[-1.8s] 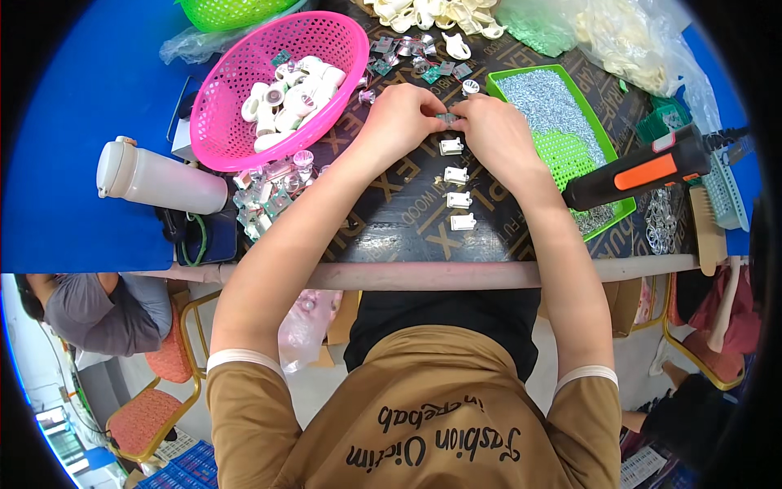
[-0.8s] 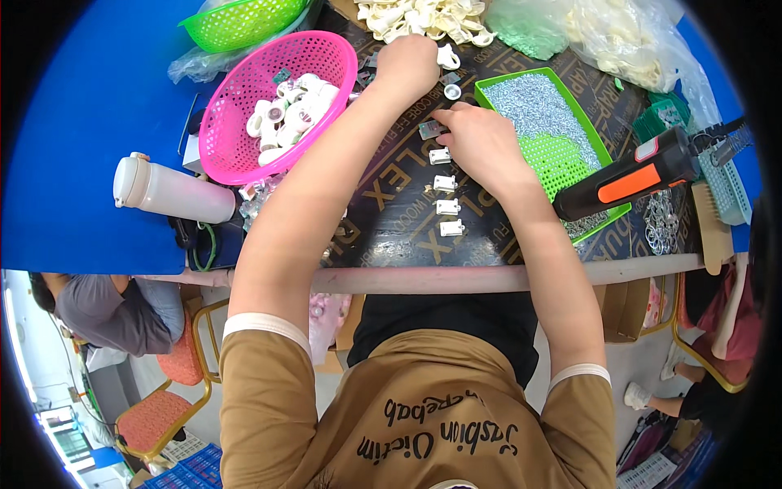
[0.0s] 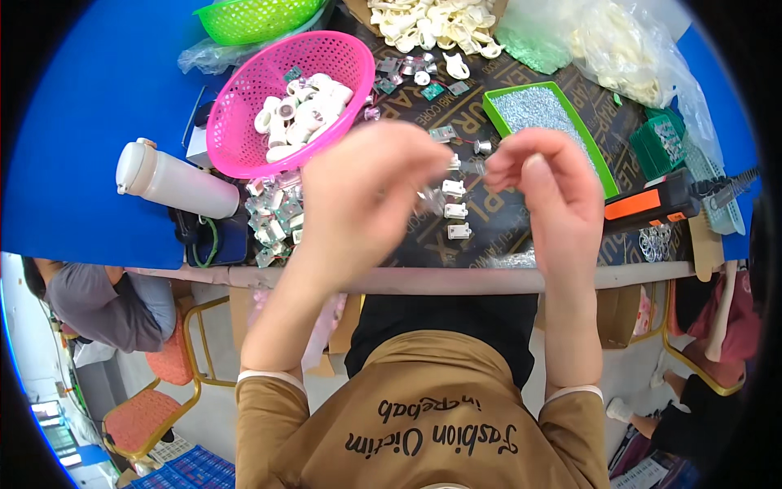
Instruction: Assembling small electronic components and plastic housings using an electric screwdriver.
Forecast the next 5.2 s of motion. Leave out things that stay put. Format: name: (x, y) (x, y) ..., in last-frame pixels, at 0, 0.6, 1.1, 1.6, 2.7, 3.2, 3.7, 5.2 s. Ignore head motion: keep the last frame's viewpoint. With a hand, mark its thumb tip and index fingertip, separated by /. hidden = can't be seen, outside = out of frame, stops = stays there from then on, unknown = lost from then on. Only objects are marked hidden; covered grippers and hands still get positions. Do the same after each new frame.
green circuit board with wired LED reflector: (442, 93) (469, 241) (472, 163) (451, 159) (446, 162) (451, 161) stops
green circuit board with wired LED reflector: (458, 88) (458, 88) (458, 88) (458, 88) (458, 88) (458, 88) hidden (435, 94)
left hand: (428, 171)/(441, 155) (433, 259)/(454, 236) (438, 176)/(431, 156) (441, 172)/(438, 156) (440, 176)/(434, 163) (430, 106)/(432, 97) (463, 95)/(450, 76) (354, 61)/(428, 72)
right hand: (513, 164)/(503, 141) (462, 252)/(459, 230) (476, 173)/(474, 159) (460, 163)/(456, 150) (460, 164)/(453, 156) (464, 160)/(457, 148) (474, 242)/(475, 226) (480, 228)/(508, 153)

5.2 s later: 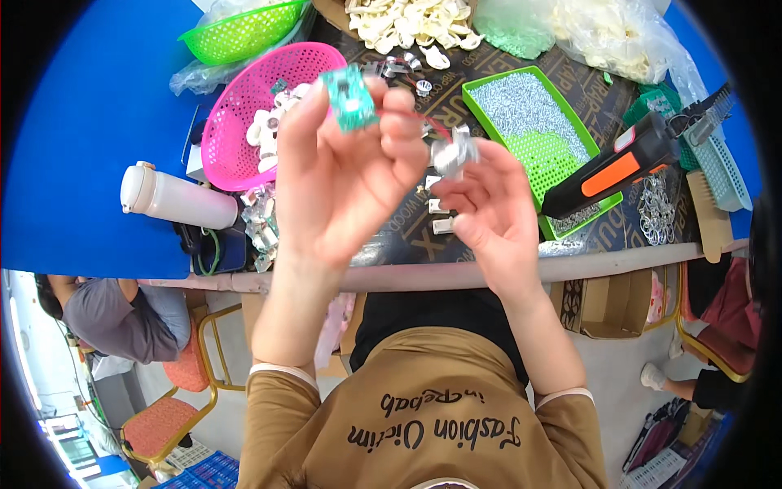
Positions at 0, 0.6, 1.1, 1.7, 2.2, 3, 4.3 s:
green circuit board with wired LED reflector: (349, 98) (437, 253) (449, 266) (448, 176) (437, 182) stops
left hand: (298, 77)/(362, 75) (430, 264)/(440, 248) (432, 261)/(442, 244) (430, 193)/(425, 173) (432, 195)/(424, 178) (433, 196)/(423, 182) (434, 194)/(429, 178)
right hand: (451, 221)/(477, 142) (453, 283)/(474, 240) (461, 273)/(457, 250) (461, 183)/(461, 168) (454, 185)/(454, 176) (464, 182)/(465, 183) (455, 185)/(452, 175)

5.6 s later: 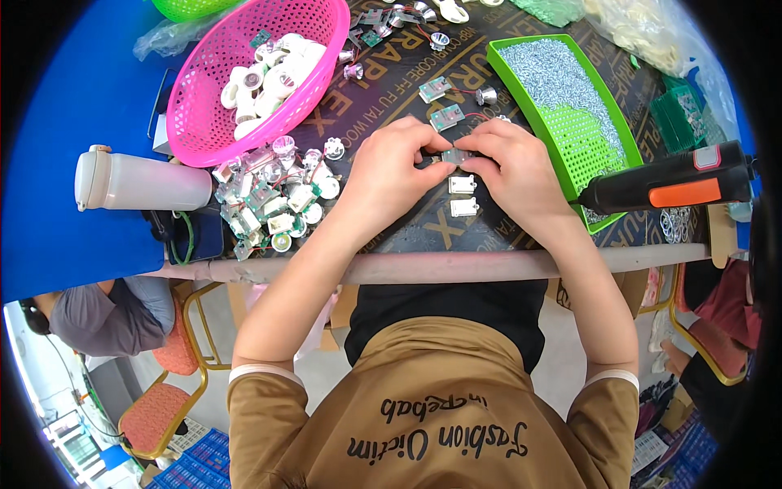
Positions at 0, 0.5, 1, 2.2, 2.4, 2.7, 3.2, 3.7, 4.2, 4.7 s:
green circuit board with wired LED reflector: hidden hidden hidden hidden (472, 304) (474, 285) (479, 183) (464, 183) stops
left hand: (444, 170)/(441, 148) (443, 169)/(442, 142) (382, 17)/(377, 16) (443, 216)/(448, 201) (446, 312)/(461, 302) (448, 297)/(461, 281) (430, 210)/(432, 195) (421, 215)/(444, 189) stops
right hand: (470, 161)/(463, 144) (474, 162)/(476, 121) (518, 227)/(519, 217) (540, 279)/(562, 260) (468, 327)/(473, 277) (483, 290)/(483, 268) (491, 194)/(493, 174) (481, 189)/(480, 174) (482, 189)/(484, 178) (481, 183)/(484, 175)

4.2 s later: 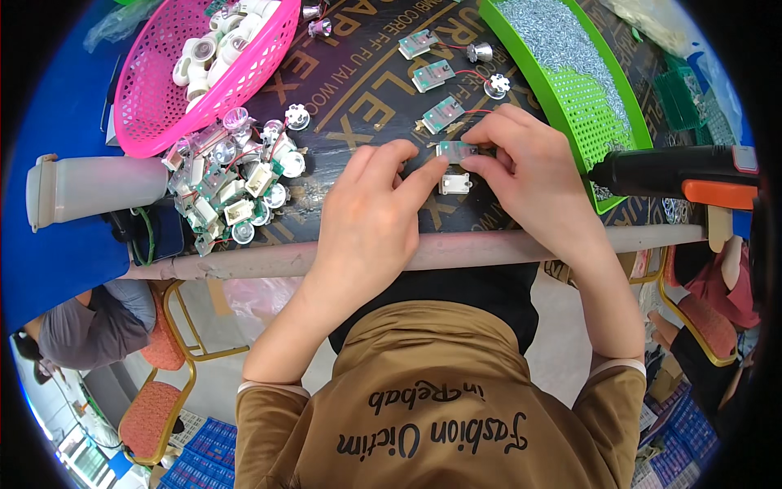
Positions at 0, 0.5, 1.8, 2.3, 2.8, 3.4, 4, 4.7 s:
left hand: (398, 192)/(440, 163) (400, 188)/(436, 161) (408, 177)/(427, 146) (434, 171)/(428, 151) (434, 171)/(428, 153) (437, 166)/(435, 144) (441, 169)/(430, 143) outside
right hand: (476, 159)/(478, 146) (474, 151)/(479, 142) (480, 161)/(477, 144) (476, 163)/(473, 143) (474, 159)/(478, 150) (472, 157)/(479, 149) (476, 166)/(475, 135) (497, 218)/(505, 208)

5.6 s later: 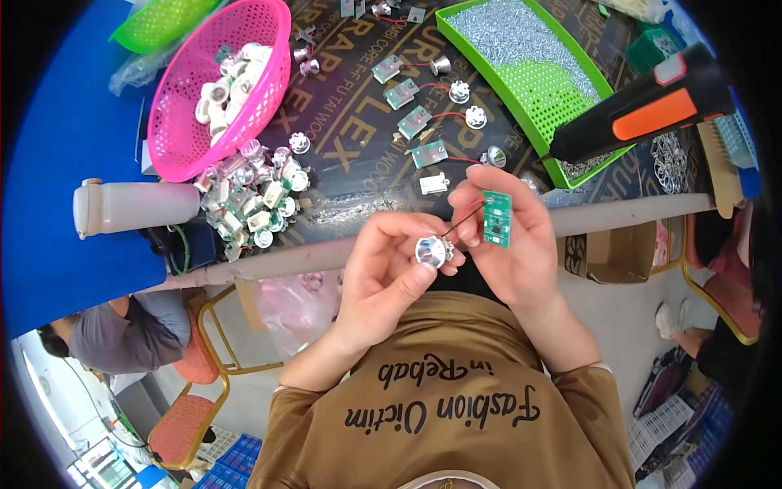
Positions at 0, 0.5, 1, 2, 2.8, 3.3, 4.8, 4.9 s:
green circuit board with wired LED reflector: (496, 219) (493, 279) (460, 272) (448, 189) (443, 196) (447, 195) (440, 199) (440, 199)
black and orange electric screwdriver: (641, 110) (641, 110) (641, 110) (641, 110) (641, 110) (641, 110) (639, 61) (638, 59)
left hand: (429, 275)/(426, 231) (464, 294)/(466, 274) (443, 277)/(430, 281) (430, 206)/(423, 187) (435, 214)/(428, 188) (441, 209)/(432, 190) (434, 215)/(418, 200) (433, 215)/(418, 201)
right hand: (513, 211)/(463, 159) (477, 302)/(492, 266) (461, 289)/(461, 254) (467, 199)/(455, 177) (461, 205)/(455, 188) (687, 204)/(712, 175) (691, 77)/(601, 19) (689, 75)/(600, 19)

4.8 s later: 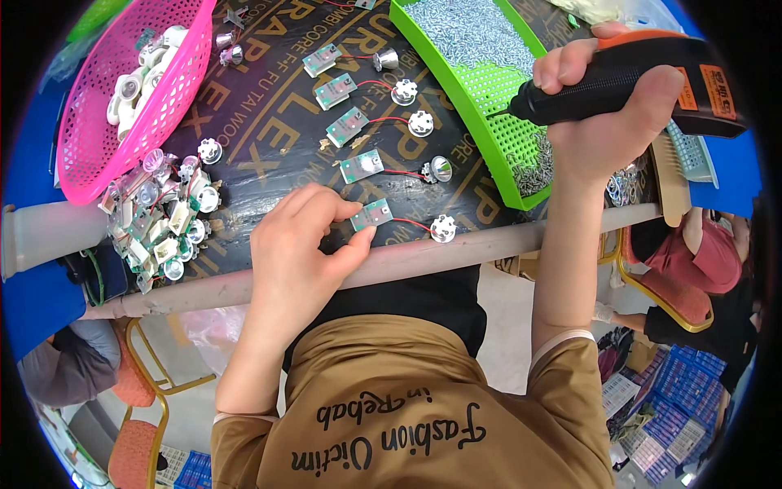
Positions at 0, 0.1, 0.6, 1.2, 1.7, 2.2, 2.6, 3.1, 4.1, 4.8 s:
green circuit board with wired LED reflector: (371, 215) (371, 214) (371, 215) (381, 209) (383, 212) (382, 212) (381, 211) (383, 215) (376, 215) (388, 210)
black and orange electric screwdriver: (629, 83) (628, 81) (625, 86) (635, 184) (552, 175) (545, 174) (539, 170) (613, 165) (636, 93) (601, 235)
right hand: (687, 114)/(597, 32) (685, 111)/(595, 32) (676, 112)/(587, 37) (727, 355)/(650, 70) (672, 450)/(397, 16) (682, 446)/(364, 1) (673, 428)/(370, 39) (733, 371)/(622, 14) (710, 167)/(614, 40) (721, 373)/(632, 82)

